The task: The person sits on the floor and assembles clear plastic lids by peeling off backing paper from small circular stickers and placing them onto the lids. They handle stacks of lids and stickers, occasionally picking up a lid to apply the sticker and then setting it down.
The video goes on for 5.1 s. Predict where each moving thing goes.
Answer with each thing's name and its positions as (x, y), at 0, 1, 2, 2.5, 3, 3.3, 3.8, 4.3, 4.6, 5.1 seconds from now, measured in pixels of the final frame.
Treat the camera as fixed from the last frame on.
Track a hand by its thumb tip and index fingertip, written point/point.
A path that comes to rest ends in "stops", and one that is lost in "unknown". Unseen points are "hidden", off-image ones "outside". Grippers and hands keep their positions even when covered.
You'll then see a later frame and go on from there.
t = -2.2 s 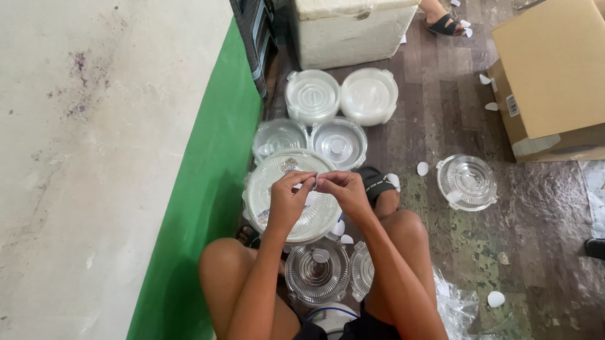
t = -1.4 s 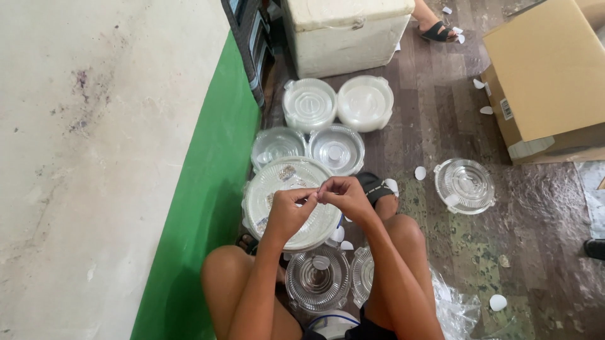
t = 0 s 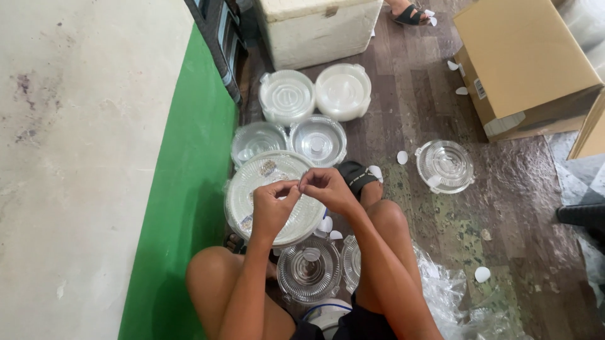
round Happy New Year sticker: (299, 186) (298, 178) (293, 174) stops
left hand: (297, 189)/(304, 183) (295, 180)/(295, 177) (291, 173)/(290, 170) stops
right hand: (296, 189)/(296, 186) (301, 180)/(300, 172) (297, 177)/(297, 170) (297, 178)/(298, 173) (298, 180)/(298, 174) (299, 179)/(299, 175) (296, 180)/(296, 176) (298, 178)/(301, 171) stops

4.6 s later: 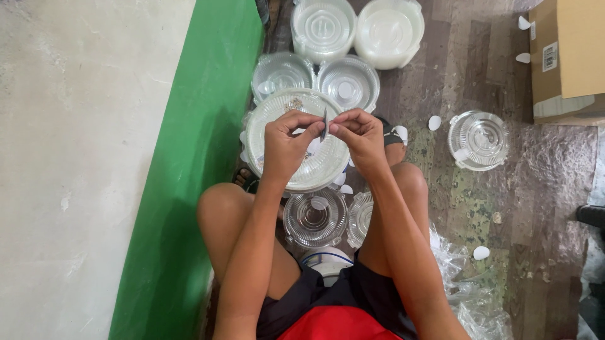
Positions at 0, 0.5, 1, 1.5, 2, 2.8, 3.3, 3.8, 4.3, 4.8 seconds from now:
left hand: (322, 123)/(322, 120) (325, 123)/(324, 120) (322, 124)/(323, 120) (326, 131)/(327, 122) (327, 133)/(328, 124) (327, 134)/(328, 128) (324, 141)/(320, 141) (325, 137)/(324, 130) stops
right hand: (330, 127)/(335, 121) (328, 129)/(335, 121) (323, 128)/(330, 119) (324, 131)/(326, 122) (325, 132)/(326, 123) (325, 133)/(329, 123) (325, 137)/(326, 127) stops

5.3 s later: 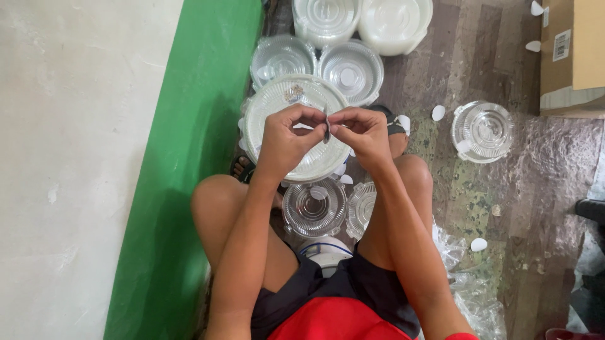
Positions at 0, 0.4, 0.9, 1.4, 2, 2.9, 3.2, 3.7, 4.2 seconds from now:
round Happy New Year sticker: (327, 126) (326, 126) (327, 125) (328, 124) (331, 123) (331, 110) (329, 109) (329, 113) (337, 121)
left hand: (331, 127)/(326, 119) (332, 127)/(327, 119) (331, 128)/(329, 120) (332, 128)/(330, 119) (335, 126)/(332, 117) (335, 110)/(334, 106) (338, 107)/(335, 108) (338, 115)/(334, 125) (347, 123)/(339, 141)
right hand: (330, 128)/(331, 117) (329, 128)/(332, 118) (328, 127)/(330, 118) (328, 129)/(331, 119) (330, 128)/(333, 117) (333, 124)/(341, 108) (343, 116)/(346, 113) (340, 124)/(338, 128) (342, 132)/(347, 135)

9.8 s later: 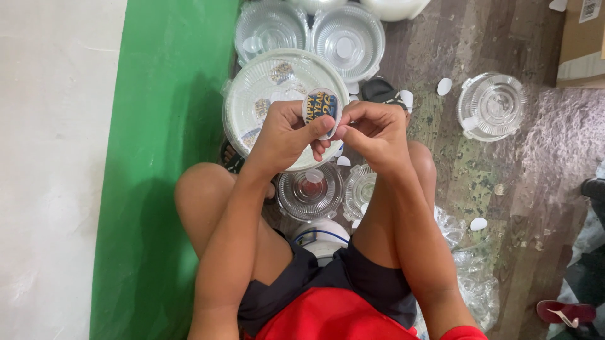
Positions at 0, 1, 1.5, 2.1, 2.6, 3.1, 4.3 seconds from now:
round Happy New Year sticker: (322, 112) (337, 108) (337, 114) (289, 108) (307, 120) (300, 117) (276, 109)
white sticker backing paper: hidden (341, 107) (343, 107) (429, 67) (375, 87) stops
left hand: (334, 119)/(329, 135) (340, 118)/(335, 106) (335, 116)/(337, 118) (285, 102)/(288, 106) (301, 132)/(301, 139) (276, 117)/(277, 112) (263, 112)/(264, 114)
right hand: (329, 129)/(335, 129) (338, 117)/(337, 121) (341, 119)/(340, 123) (467, 98)/(434, 89) (330, 122)/(324, 129) (319, 113)/(314, 124) (292, 104)/(292, 107)

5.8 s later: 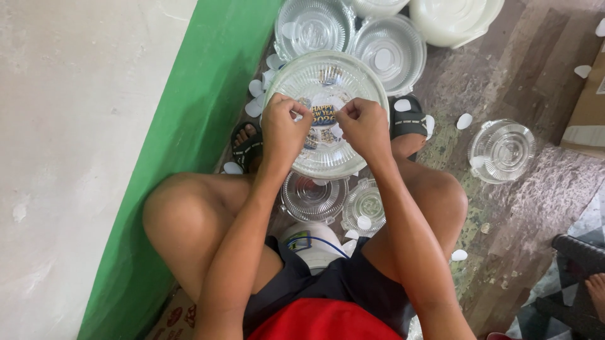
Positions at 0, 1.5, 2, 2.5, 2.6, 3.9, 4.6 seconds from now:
round Happy New Year sticker: (323, 115) (325, 112) (332, 108) (379, 103) (381, 101) (503, 67) (439, 7)
clear ribbed plastic lid: (325, 113) (322, 114) (327, 114) (353, 102) (356, 98) (496, 63) (434, 1)
left hand: (306, 114)/(304, 117) (296, 96)/(264, 91) (298, 102)/(268, 95) (295, 77)/(301, 83) (293, 67)/(300, 75) (302, 64)/(308, 71) (295, 76)/(300, 70)
right hand: (343, 117)/(341, 120) (359, 104)/(366, 110) (375, 123)/(405, 107) (436, 131)/(431, 107) (421, 153)/(446, 105) (477, 141)/(458, 151) (429, 57)/(408, 61)

